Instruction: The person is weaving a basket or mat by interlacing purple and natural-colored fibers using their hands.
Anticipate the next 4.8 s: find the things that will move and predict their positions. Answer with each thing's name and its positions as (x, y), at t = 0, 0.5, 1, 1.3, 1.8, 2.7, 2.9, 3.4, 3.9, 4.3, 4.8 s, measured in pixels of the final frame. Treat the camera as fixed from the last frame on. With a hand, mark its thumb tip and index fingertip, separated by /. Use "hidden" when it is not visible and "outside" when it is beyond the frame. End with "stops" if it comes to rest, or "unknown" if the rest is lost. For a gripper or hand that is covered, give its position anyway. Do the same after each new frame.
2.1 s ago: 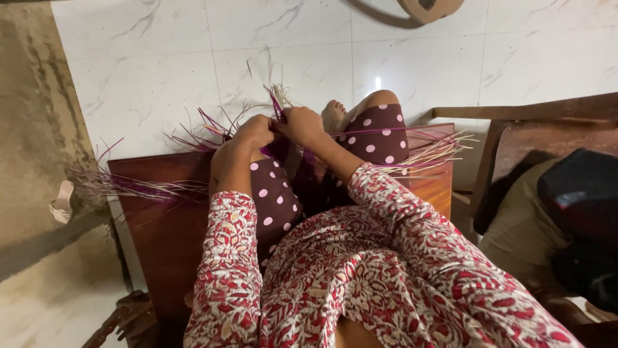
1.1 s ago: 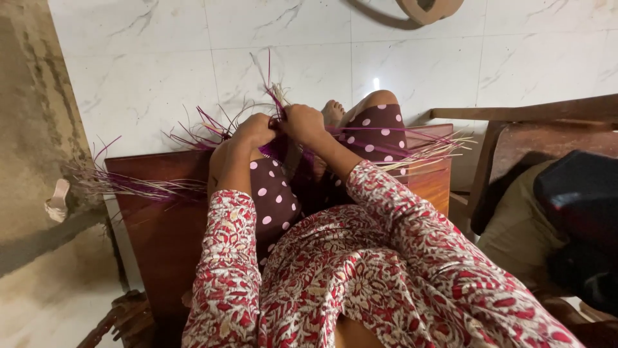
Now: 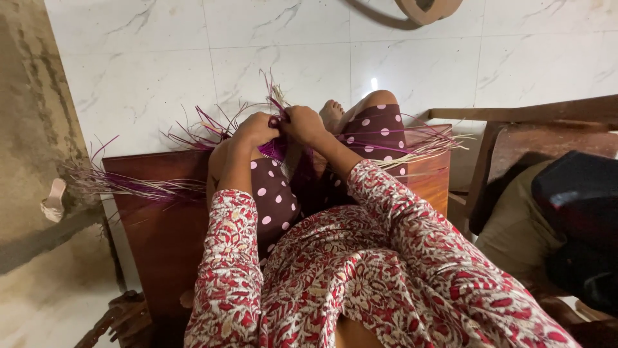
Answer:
right hand: (283, 125)/(289, 123) (285, 135)/(292, 130) (287, 134)/(297, 136) (276, 119)/(281, 124) (281, 131)/(288, 129) (273, 128)/(279, 127) (287, 125)/(295, 122) (289, 122)/(294, 118) (284, 121)/(287, 116) (296, 122)/(302, 119) (298, 129)/(307, 128)

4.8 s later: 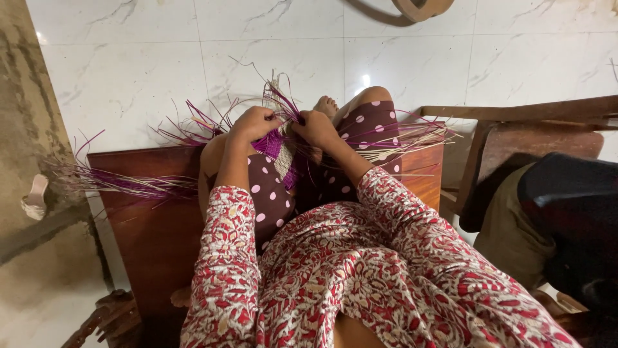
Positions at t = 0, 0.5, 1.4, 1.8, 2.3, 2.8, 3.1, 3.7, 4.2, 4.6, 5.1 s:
left hand: (279, 124)/(272, 128) (281, 126)/(271, 129) (280, 128)/(271, 131) (281, 126)/(272, 130) (280, 128)/(272, 132) (281, 128)/(273, 130) (283, 127)/(274, 128) (279, 128)/(271, 129) (269, 126)/(270, 126) (273, 118)/(274, 116) (274, 114)/(270, 112)
right hand: (290, 126)/(300, 125) (279, 118)/(287, 118) (280, 117)/(287, 117) (285, 118)/(291, 116) (279, 116)/(285, 115) (284, 116)/(288, 113) (282, 116)/(285, 116) (282, 117)/(285, 117) (272, 116)/(275, 113) (290, 129)/(295, 127) (278, 123)/(284, 120)

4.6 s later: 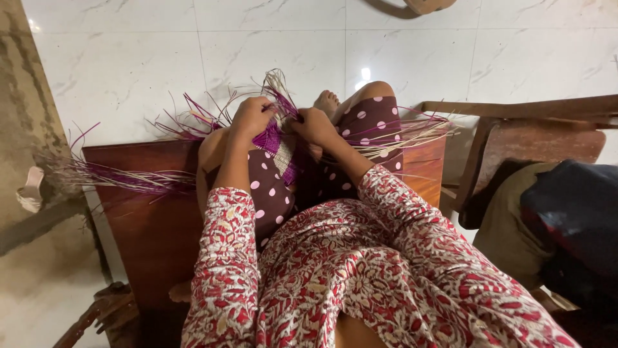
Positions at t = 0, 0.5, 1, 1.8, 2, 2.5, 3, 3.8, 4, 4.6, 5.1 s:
left hand: (274, 113)/(274, 111) (274, 109)/(271, 106) (278, 124)/(272, 127) (271, 124)/(270, 125) (272, 122)/(273, 122) stops
right hand: (291, 124)/(295, 121) (278, 118)/(284, 115) (279, 118)/(288, 116) (277, 111)/(280, 105) (276, 136)/(283, 138) (284, 121)/(293, 125) (276, 114)/(282, 110) (274, 119)/(283, 115) (276, 114)/(285, 111) (289, 121)/(292, 120) (288, 116)/(297, 120)

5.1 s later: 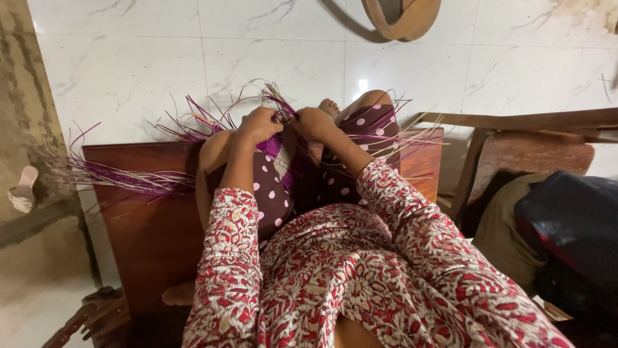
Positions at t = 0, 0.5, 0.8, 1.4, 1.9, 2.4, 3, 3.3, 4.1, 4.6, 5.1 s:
right hand: (290, 122)/(299, 126) (278, 121)/(287, 119) (283, 120)/(288, 115) (281, 117)/(288, 114) (287, 119)/(292, 117) (281, 132)/(288, 129) (292, 126)/(291, 124) (291, 125)/(293, 124) (290, 122)/(296, 123) (288, 117)/(293, 111) (287, 116)/(289, 108)

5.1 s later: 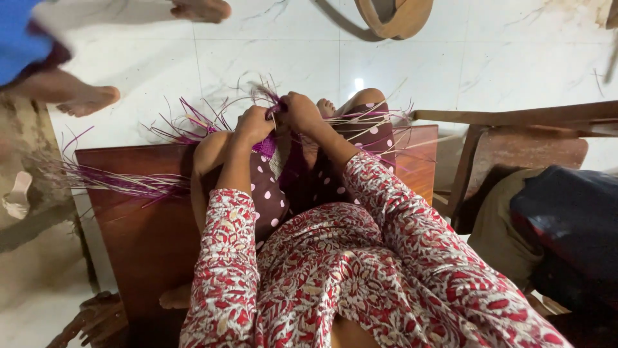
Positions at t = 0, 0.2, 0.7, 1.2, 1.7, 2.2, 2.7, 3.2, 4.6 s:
right hand: (281, 116)/(283, 108) (280, 125)/(284, 120) (279, 118)/(286, 117) (282, 117)/(287, 111) (289, 127)/(291, 124) (279, 119)/(286, 115) (284, 135)/(287, 131) (279, 118)/(286, 120) (281, 116)/(281, 107)

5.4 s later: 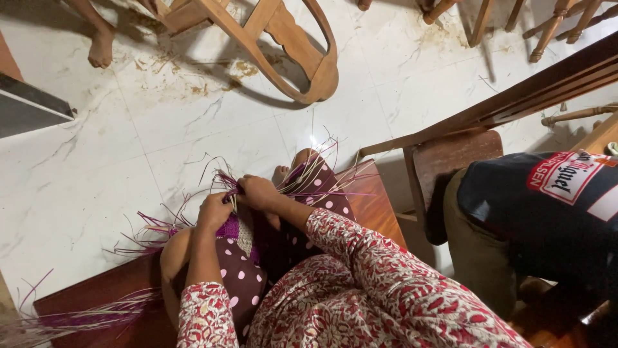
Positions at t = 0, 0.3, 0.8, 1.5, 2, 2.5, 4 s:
left hand: (234, 207)/(237, 203) (235, 206)/(236, 206) (232, 205)/(235, 204) (228, 205)/(234, 201) (230, 204)/(235, 204) (232, 202)/(235, 202) (232, 183)/(230, 186)
right hand: (237, 198)/(241, 191) (239, 202)/(245, 196) (235, 198)/(234, 191) (240, 208)/(244, 204) (235, 198)/(240, 198) (238, 198)/(241, 193) (254, 214)/(252, 203)

